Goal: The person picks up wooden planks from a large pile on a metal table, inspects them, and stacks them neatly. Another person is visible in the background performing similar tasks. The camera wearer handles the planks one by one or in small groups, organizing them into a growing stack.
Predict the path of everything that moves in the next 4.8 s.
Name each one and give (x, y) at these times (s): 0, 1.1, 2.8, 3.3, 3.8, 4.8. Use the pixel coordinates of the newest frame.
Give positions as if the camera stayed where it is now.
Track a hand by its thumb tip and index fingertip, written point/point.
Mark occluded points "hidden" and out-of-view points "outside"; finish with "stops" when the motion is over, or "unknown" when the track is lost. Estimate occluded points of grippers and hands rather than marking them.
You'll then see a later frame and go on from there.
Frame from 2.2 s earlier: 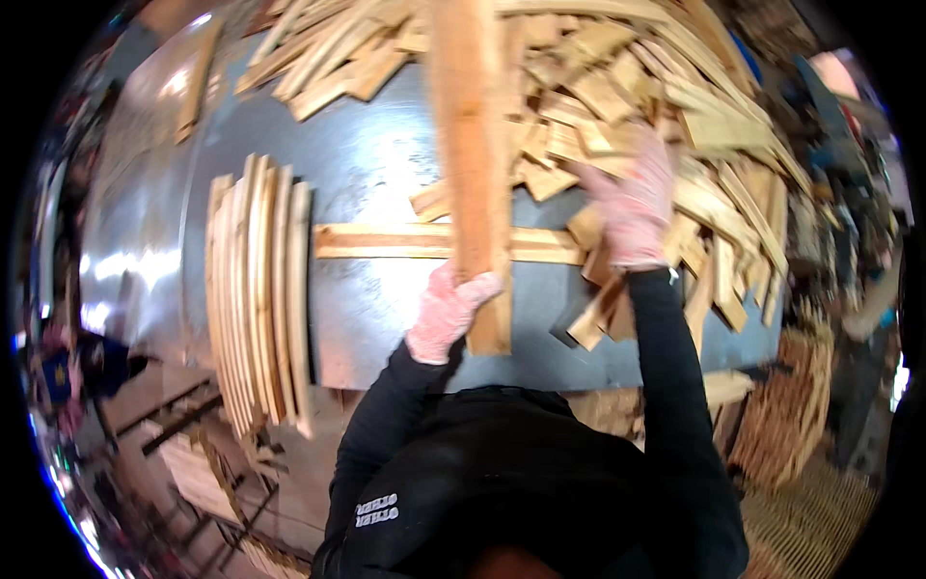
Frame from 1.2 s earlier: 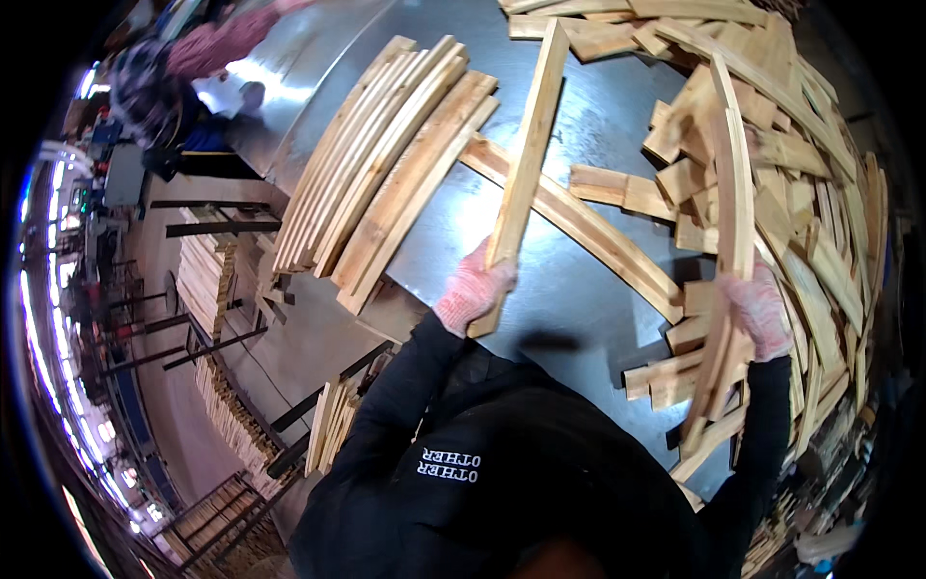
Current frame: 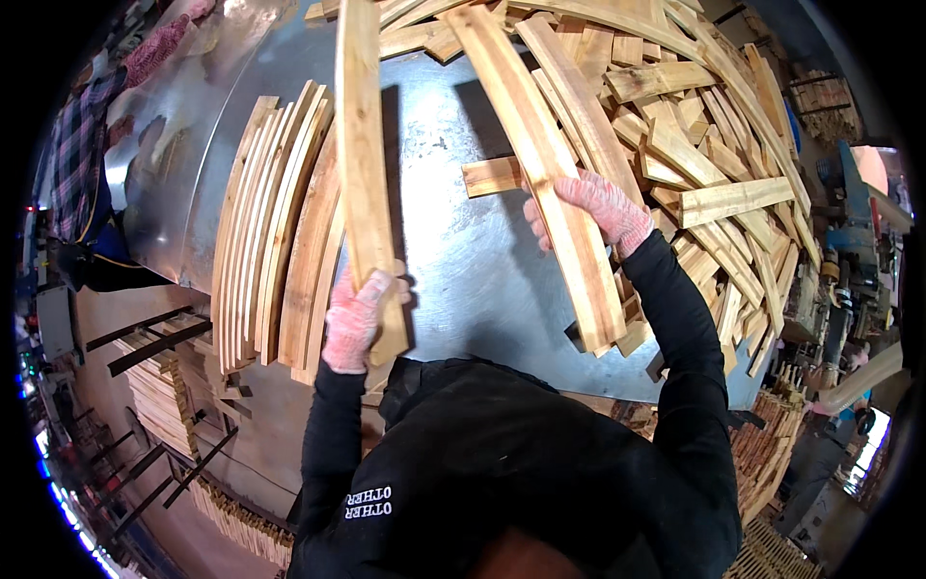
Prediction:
long wooden plank: (363, 174) (189, 151) (187, 109) stops
long wooden plank: (547, 174) (400, 160) (311, 178) (411, 168) (411, 168) hidden
pale wooden plank: hidden hidden (748, 203) (670, 227) (649, 196) (409, 172)
pale wooden plank: hidden hidden hidden (732, 148) (666, 205) (425, 174)
pale wooden plank: hidden hidden hidden hidden (728, 201) (695, 207)
left hand: (388, 272)/(392, 261) (218, 245)/(198, 230) (298, 259)/(262, 229) (539, 266)/(534, 271) (522, 332)/(515, 327) (410, 322)/(383, 320)
right hand: (560, 182)/(533, 191) (463, 265)/(473, 241) (687, 206)/(702, 222) (718, 197)/(752, 187) (559, 268)/(586, 246) (693, 211)/(699, 169)

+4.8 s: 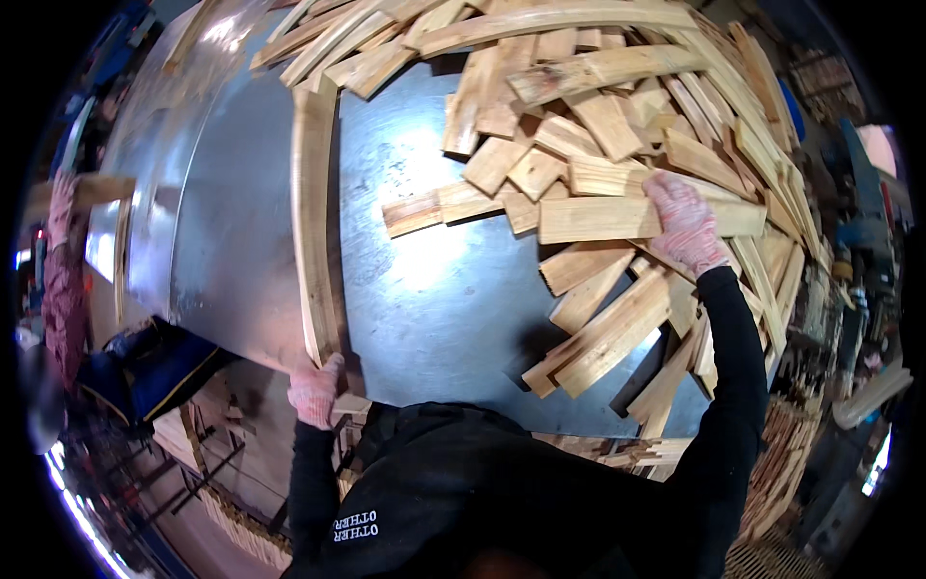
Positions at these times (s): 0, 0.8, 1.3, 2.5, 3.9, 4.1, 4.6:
pale wooden plank: (311, 224) (283, 266) (244, 269) (240, 268) (204, 253) (204, 253) hidden
pale wooden plank: (327, 224) (281, 253) (260, 263) (250, 268) (215, 254) (215, 254) hidden
pale wooden plank: (651, 219) (506, 211) (327, 247) (273, 261) (225, 254) (225, 254) hidden
wooden plank with dark knot: hidden hidden hidden hidden (467, 152) (472, 162) (424, 222)
light wooden plank: hidden hidden hidden hidden (529, 175) (514, 193) (436, 208)
light wooden plank: hidden hidden hidden hidden (476, 198) (486, 174) (436, 232)
left hand: (346, 357)/(325, 354) (340, 342)/(343, 338) (336, 328)/(321, 320) (287, 315)/(281, 309) (427, 267)/(418, 236) (467, 266)/(438, 202) (443, 290)/(440, 257)
right hand: (656, 223)/(659, 171) (578, 263)/(589, 186) (333, 194)/(337, 196) (306, 317)/(326, 275) (503, 231)/(546, 214) (503, 241)/(535, 228) (455, 270)/(470, 244)

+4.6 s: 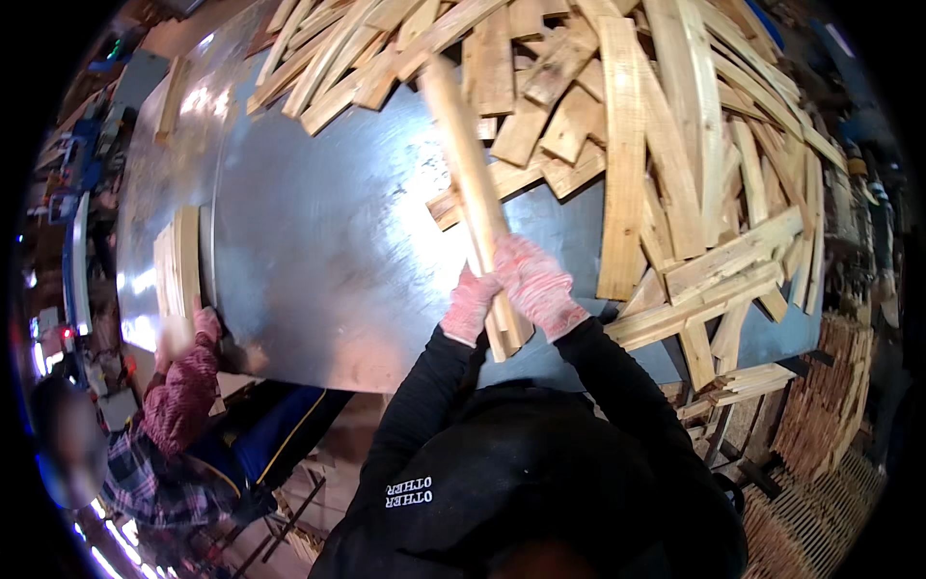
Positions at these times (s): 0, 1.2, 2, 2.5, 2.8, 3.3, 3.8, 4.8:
wooden plank with dark knot: (472, 210) (457, 235) (456, 299) (401, 196) (395, 225) (404, 231) (439, 307) (405, 250)
light wooden plank: (477, 195) (502, 221) (432, 268) (432, 268) (432, 268) (432, 268) (431, 259) (396, 210)
light wooden plank: (485, 217) (488, 230) (408, 283) (408, 283) (408, 283) (408, 283) (428, 279) (391, 252)
narrow wooden plank: hidden (465, 233) (445, 323) (370, 225) (362, 250) (326, 324) (295, 332) (295, 332)
broad pale wooden plank: (624, 156) (624, 156) (624, 156) (624, 156) (624, 156) (624, 156) (624, 156) (605, 108)
left hand: (509, 270)/(495, 241) (505, 281)/(458, 259) (419, 331)/(394, 306) (438, 290)/(423, 260) (405, 275)/(407, 246) (375, 370)/(362, 351) (374, 351)/(348, 332) (451, 277)/(435, 259)
right hand: (515, 248)/(521, 220) (510, 241)/(530, 214) (512, 262)/(482, 240) (444, 357)/(453, 282) (438, 342)/(442, 273) (498, 329)/(479, 272) (483, 340)/(471, 271) (673, 198)/(692, 131)

